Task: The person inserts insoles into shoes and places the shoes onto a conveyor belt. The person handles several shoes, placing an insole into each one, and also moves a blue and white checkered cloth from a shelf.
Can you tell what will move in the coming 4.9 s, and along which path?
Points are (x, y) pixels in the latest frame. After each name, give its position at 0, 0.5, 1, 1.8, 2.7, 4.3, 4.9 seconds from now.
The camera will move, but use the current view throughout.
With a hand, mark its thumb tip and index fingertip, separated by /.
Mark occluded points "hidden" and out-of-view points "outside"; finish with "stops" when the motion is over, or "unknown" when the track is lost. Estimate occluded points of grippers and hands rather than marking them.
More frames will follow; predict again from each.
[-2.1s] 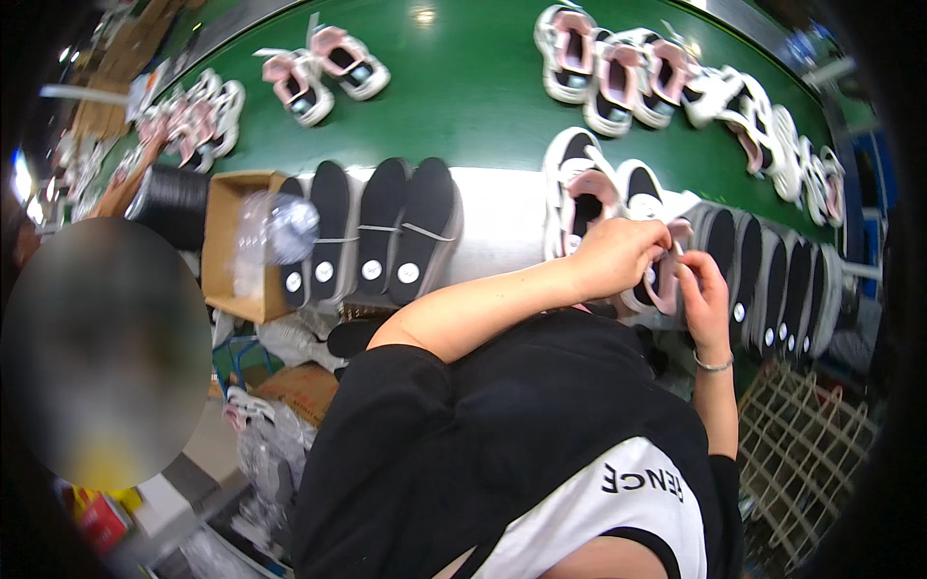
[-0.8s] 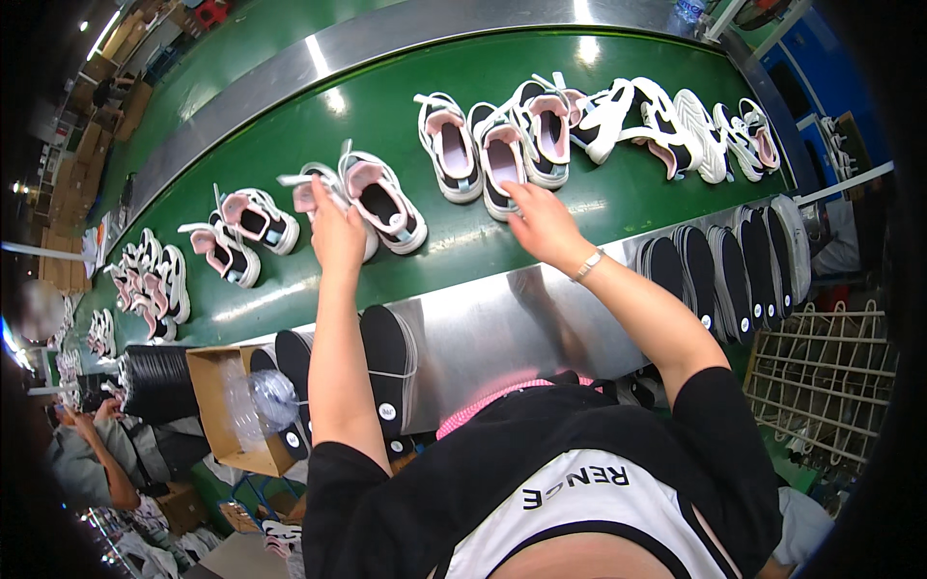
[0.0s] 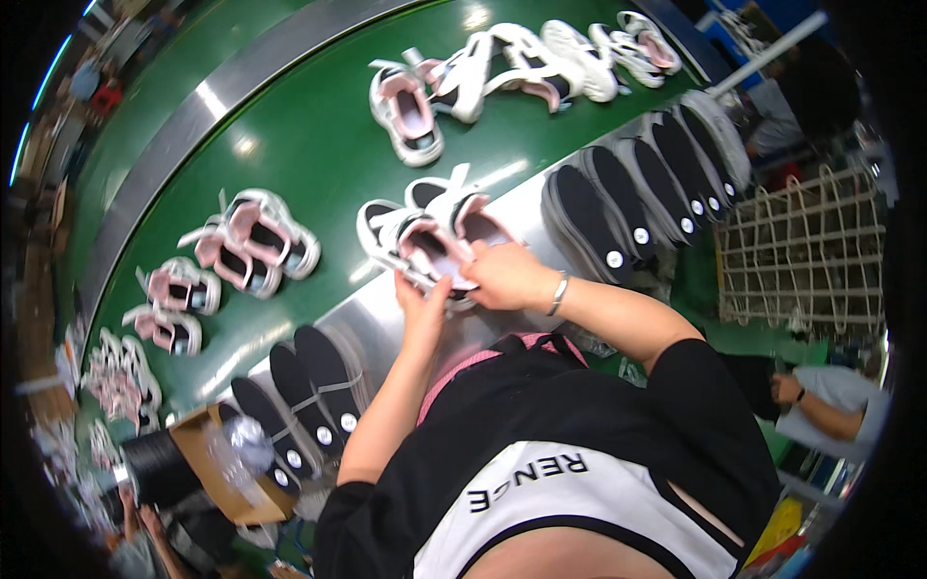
white and black sneaker with pink lining: (417, 253) (342, 195) (376, 195) (374, 207) (370, 206) (372, 211) (357, 204)
white and black sneaker with pink lining: (466, 220) (372, 166) (406, 162) stops
black insole with size sticker: hidden hidden (587, 206) (390, 202) hidden (392, 203) (372, 207)
left hand: (443, 279)/(399, 266) (379, 209)/(342, 214) (422, 211)/(379, 214) (353, 170)/(364, 176) (369, 202)/(353, 195) (379, 213)/(366, 191) (372, 169)/(327, 149)
right hand: (475, 294)/(476, 277) (417, 238)/(395, 215) (593, 234)/(604, 212) (421, 209)/(421, 206) (385, 231)/(389, 228) (406, 225)/(410, 225) (597, 202)/(611, 177)

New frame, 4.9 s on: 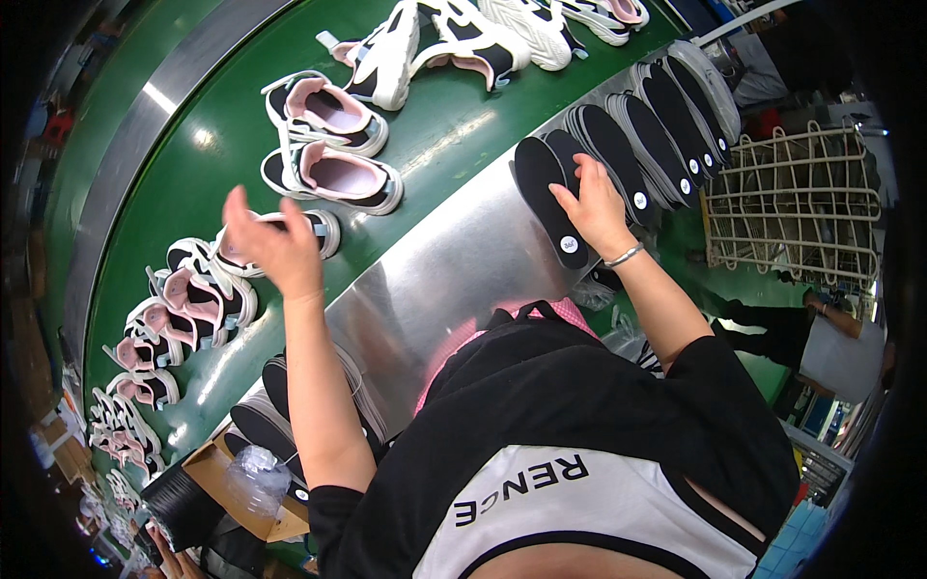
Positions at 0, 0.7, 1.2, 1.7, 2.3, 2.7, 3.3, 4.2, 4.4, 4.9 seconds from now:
white and black sneaker with pink lining: (282, 239) (248, 258) stops
white and black sneaker with pink lining: (333, 177) (339, 182) (359, 182) (361, 185) (359, 191) (363, 183) (355, 187) (310, 183) (279, 201) (279, 201)
white and black sneaker with pink lining: (384, 55) (384, 55) (384, 55) (384, 55) (384, 55) (384, 55) (384, 55) (384, 55) (384, 55) (362, 68)
black insole with size sticker: (290, 235) (259, 253) stops
black insole with size sticker: (616, 156) (616, 156) (630, 123) (376, 179) (378, 189) (385, 172) (372, 178) (315, 187) (284, 201) (284, 201)
left hand: (287, 202)/(231, 195) (306, 165)/(301, 164) (330, 163)/(328, 167) (336, 167)/(332, 171) (342, 170)/(335, 174) (346, 165)/(338, 168) (325, 176)/(324, 184) (281, 148)/(256, 141) (349, 158)/(358, 158) (254, 494)/(232, 514)
right hand: (554, 189)/(569, 157) (615, 167)/(626, 152) (634, 147)/(645, 142) (392, 186)/(394, 181) (389, 184)/(394, 182) (396, 188)/(394, 186) (420, 198)/(419, 199) (368, 134)/(383, 155) (366, 148)/(379, 170) (376, 81)/(353, 59)

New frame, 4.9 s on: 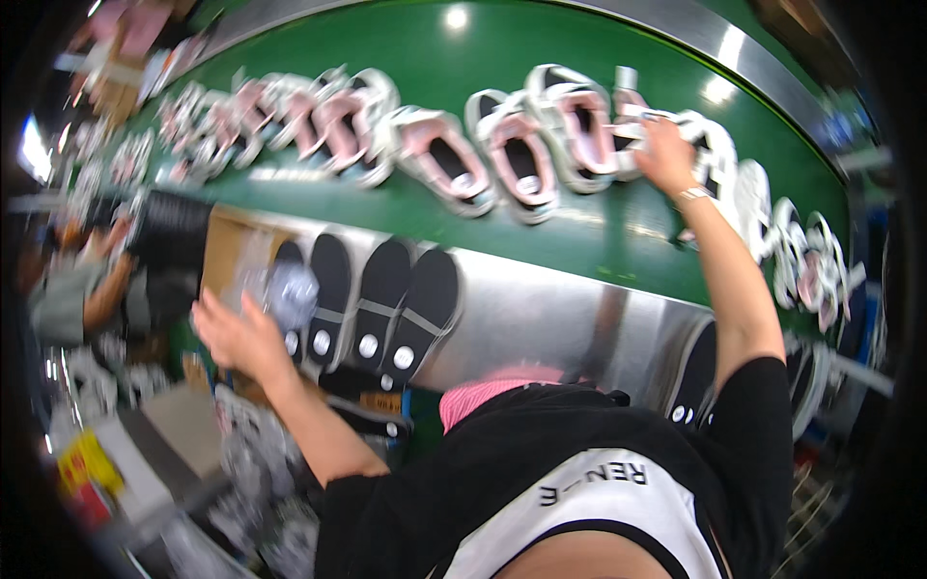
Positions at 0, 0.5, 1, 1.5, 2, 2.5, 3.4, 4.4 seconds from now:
white and black sneaker with pink lining: (572, 127) (581, 125) (566, 114) (607, 145) (610, 145) (642, 157) (644, 185) (636, 210)
white and black sneaker with pink lining: (647, 138) (666, 141) (653, 146) (668, 179) (671, 186) (698, 195) (703, 202) (708, 206)
white and black sneaker with pink lining: (710, 166) (710, 166) (710, 166) (728, 189) (708, 217) (765, 221) stops
white and black sneaker with pink lining: (752, 210) (752, 210) (743, 225) (760, 228) (757, 223) (798, 233) (787, 229) (787, 229)
black insole with size sticker: hidden hidden hidden hidden hidden (687, 370) (715, 369) (669, 231)
left hand: (246, 287)/(211, 280) (610, 195)/(598, 140) (614, 194)/(619, 160) (645, 231)/(636, 210) (647, 232)/(641, 209) (665, 238)/(666, 217) (686, 271)/(686, 233) (649, 169)/(638, 170)
right hand: (643, 155)/(647, 124) (630, 168)/(636, 157) (753, 246)/(769, 254) (720, 222)/(728, 213) (729, 229)/(727, 229) (763, 252)/(771, 250) (687, 384)/(712, 376) (693, 265)/(693, 257)

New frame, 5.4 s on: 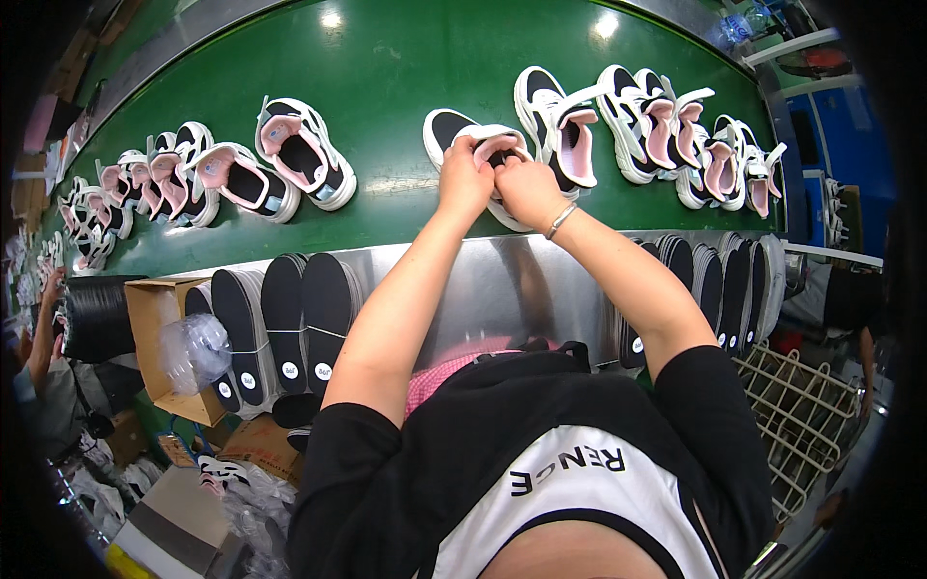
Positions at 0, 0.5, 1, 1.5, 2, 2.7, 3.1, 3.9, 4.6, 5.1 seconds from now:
white and black sneaker with pink lining: (481, 166) (483, 169) (485, 168) (484, 170) (482, 169) (477, 170) (495, 173) (426, 148) stops
white and black sneaker with pink lining: (555, 130) (555, 130) (555, 130) (555, 130) (555, 130) (555, 130) (555, 130) (558, 151) (546, 168) (546, 169)
black insole with size sticker: (501, 162) (503, 173) (503, 163) (501, 173) (501, 177) (495, 169) (512, 186) (438, 155) stops
black insole with size sticker: hidden hidden hidden hidden hidden hidden hidden (706, 278) (561, 174) (557, 171)
left hand: (484, 163)/(479, 144) (478, 160)/(476, 147) (483, 161)/(474, 150) (483, 159)/(475, 149) (479, 162)/(476, 146) (479, 160)/(472, 149) (479, 159)/(474, 145) (589, 203)/(580, 188) (553, 140)/(534, 138) (548, 142)/(530, 140)
right hand: (502, 189)/(509, 190) (526, 203)/(528, 197) (511, 203)/(506, 199) (511, 202)/(512, 200) (526, 223)/(521, 217) (495, 191)/(500, 186) (631, 216)/(626, 213) (700, 300)/(712, 302) (575, 200)/(578, 190) (565, 194)/(565, 191)

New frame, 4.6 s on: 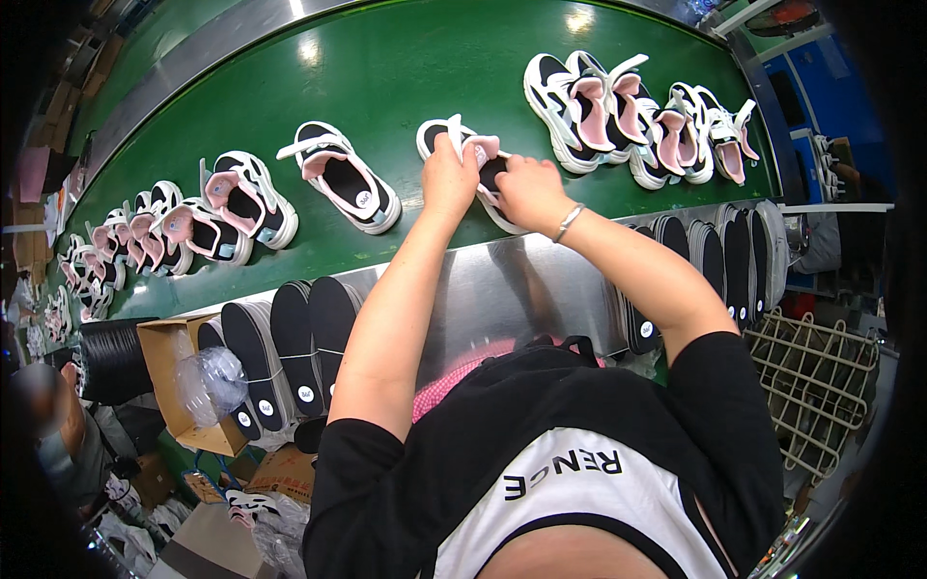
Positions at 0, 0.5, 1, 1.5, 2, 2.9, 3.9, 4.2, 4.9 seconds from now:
white and black sneaker with pink lining: (475, 174) (474, 175) (475, 176) (476, 177) (480, 177) (469, 173) (410, 161) stops
white and black sneaker with pink lining: (565, 113) (565, 113) (565, 113) (565, 113) (565, 113) (565, 113) (565, 113) (565, 113) (557, 133)
black insole with size sticker: (494, 177) (490, 174) (489, 176) (491, 177) (505, 192) (479, 177) (416, 165) stops
black insole with size sticker: hidden hidden hidden hidden hidden hidden hidden (668, 253) (669, 213)
right hand: (509, 201)/(513, 190) (498, 197)/(499, 194) (494, 200)/(498, 198) (510, 209)/(510, 207) (488, 181)/(483, 188) (568, 162)/(564, 171) (656, 266)/(662, 258) (649, 279)/(665, 261) (672, 241)/(678, 236)

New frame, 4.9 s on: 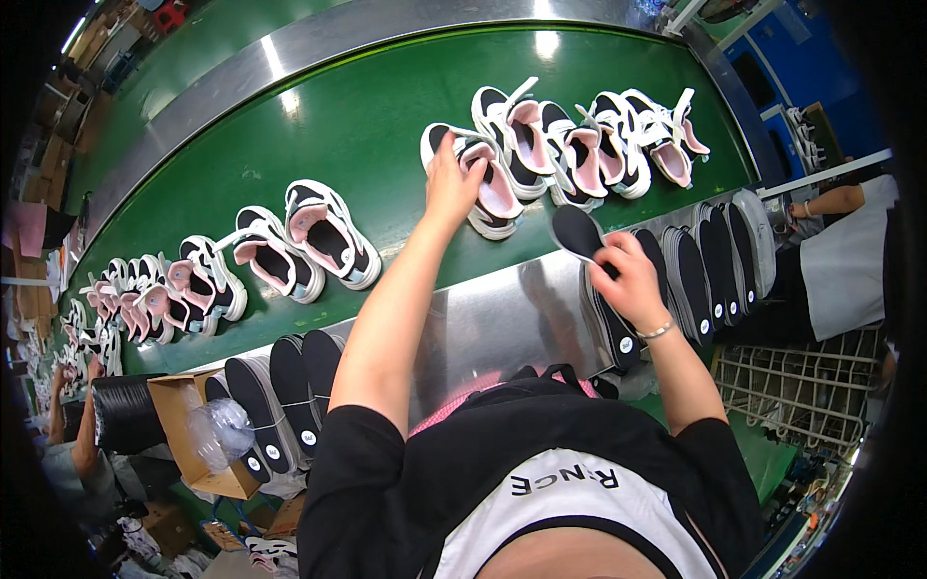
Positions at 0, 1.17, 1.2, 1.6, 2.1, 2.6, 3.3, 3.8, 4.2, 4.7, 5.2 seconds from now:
white and black sneaker with pink lining: (471, 181) (477, 204) (476, 202) (480, 204) (478, 206) (484, 204) (445, 196) (434, 193) stops
white and black sneaker with pink lining: (514, 140) (514, 140) (514, 140) (514, 140) (514, 140) (514, 140) (514, 140) (514, 140) (522, 150) (505, 187) (525, 200)
black insole with size sticker: (587, 243) (493, 202) (493, 200) (491, 201) (492, 207) (499, 209) (450, 203) stops
left hand: (485, 163)/(463, 143) (479, 207)/(470, 184) (478, 207)/(470, 183) (476, 208)/(467, 181) (475, 207)/(465, 184) (483, 182)/(486, 184) (427, 165)/(419, 163) (419, 263)/(418, 248) (227, 420)/(197, 431) (509, 202)/(472, 169) (522, 180)/(505, 170)
right hand: (597, 270)/(605, 264) (491, 229)/(497, 230) (489, 228)/(497, 228) (483, 229)/(494, 232) (501, 238)/(508, 240) (499, 225)/(497, 230) (539, 209)/(537, 220) (545, 192)/(545, 170) (540, 192)/(543, 179) (647, 253)/(651, 241) (678, 283)/(691, 278)

